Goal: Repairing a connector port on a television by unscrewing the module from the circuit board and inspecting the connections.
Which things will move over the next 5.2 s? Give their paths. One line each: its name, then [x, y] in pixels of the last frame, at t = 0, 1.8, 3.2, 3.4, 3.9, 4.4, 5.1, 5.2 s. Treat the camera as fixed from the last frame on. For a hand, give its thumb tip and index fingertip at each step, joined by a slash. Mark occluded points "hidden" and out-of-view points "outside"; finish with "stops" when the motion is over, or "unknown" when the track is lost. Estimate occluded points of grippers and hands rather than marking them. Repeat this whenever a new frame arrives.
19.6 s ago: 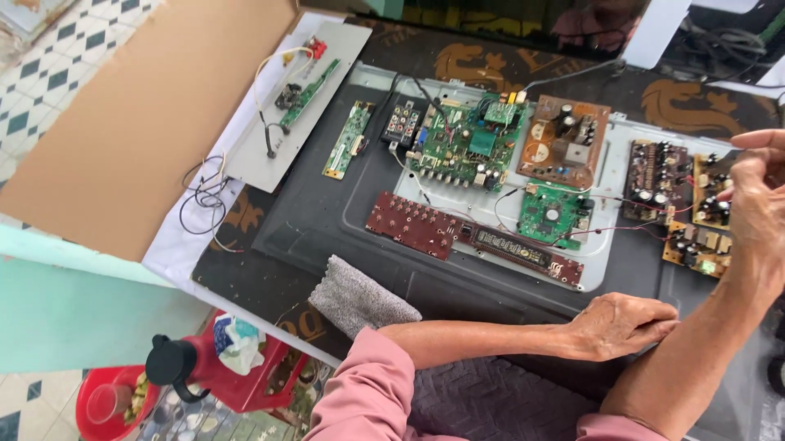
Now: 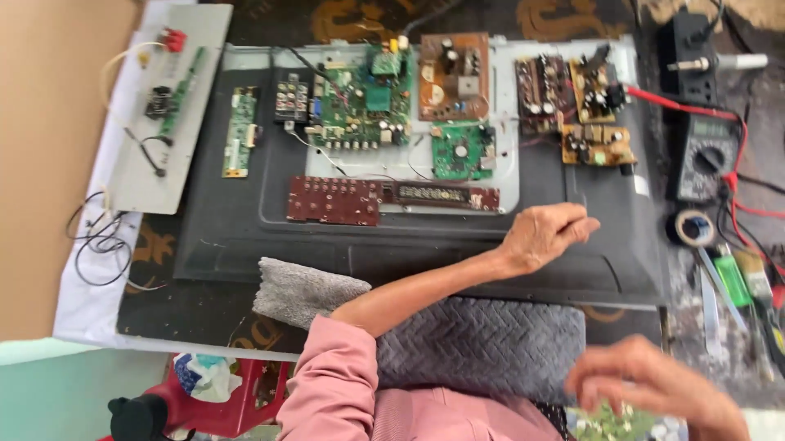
left hand: [592, 218]/[572, 234] [560, 204]/[566, 218] [572, 190]/[558, 222] [572, 191]/[560, 222] [570, 199]/[559, 218] [566, 203]/[561, 219] [468, 110]/[470, 113] [426, 100]/[420, 113]
right hand: [576, 362]/[573, 378] [522, 113]/[521, 113] [526, 113]/[529, 111] [527, 110]/[529, 108] [529, 114]/[535, 111] [532, 118]/[533, 114] [523, 116]/[521, 115] [520, 118]/[517, 118]

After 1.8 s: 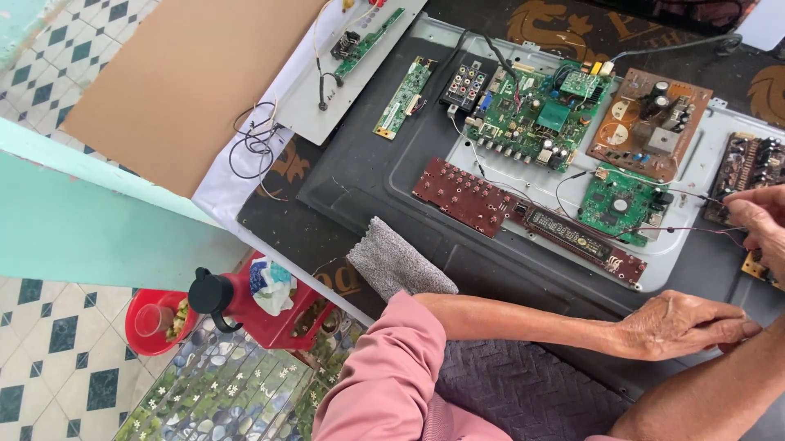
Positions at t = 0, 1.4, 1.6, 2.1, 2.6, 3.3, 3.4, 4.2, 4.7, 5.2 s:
thin white wire with black-taped ends: [648, 184] [687, 184] [679, 182] [654, 178] [660, 191] [680, 189] [683, 189] [673, 189] [683, 183] [675, 189]
left hand: [743, 327]/[737, 344] [779, 321]/[732, 345] [775, 321]/[734, 345] [768, 329]/[734, 342] [763, 331]/[738, 344] [713, 179]/[714, 184] [653, 148]/[636, 158] [596, 175]/[591, 177] [627, 176]/[636, 176] [628, 184]/[632, 184]
right hand: [728, 204]/[724, 203] [753, 208]/[756, 208] [756, 206]/[758, 205] [745, 210]/[754, 209] [745, 216]/[748, 212] [749, 210]/[747, 208] [746, 211]/[740, 209] [752, 208]/[743, 204] [738, 211]/[730, 197] [719, 206]/[719, 200]

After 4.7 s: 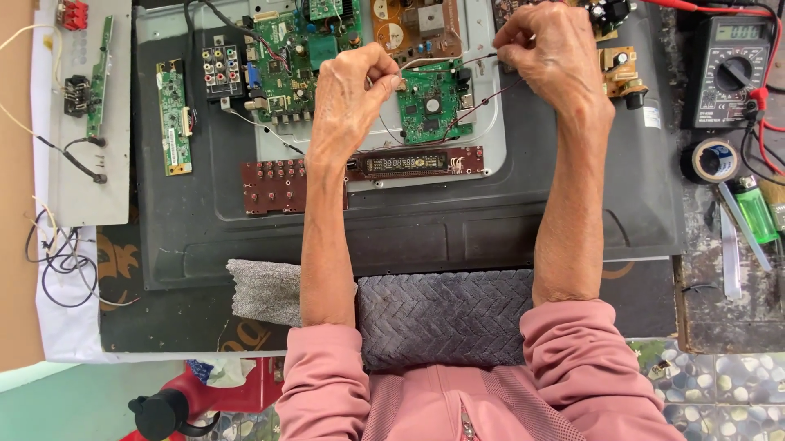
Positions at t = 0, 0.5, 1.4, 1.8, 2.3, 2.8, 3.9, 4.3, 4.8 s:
thin white wire with black-taped ends: [446, 59] [447, 68] [437, 73] [441, 68] [440, 59] [436, 65] [430, 77] [431, 81] [430, 75]
left hand: [397, 82]/[402, 79] [404, 90]/[405, 88] [382, 85]/[394, 89] [385, 79]/[392, 88] [378, 74]/[384, 78] [365, 74]/[372, 76] [431, 88]/[425, 94] [431, 98]/[412, 99] [430, 85]/[422, 94]
right hand: [507, 56]/[495, 46] [496, 58]/[492, 53] [488, 53]/[486, 54] [490, 55]/[488, 51] [497, 41]/[493, 43] [496, 49]/[494, 50] [439, 62]/[439, 70] [441, 62]/[437, 68] [446, 55]/[442, 63]

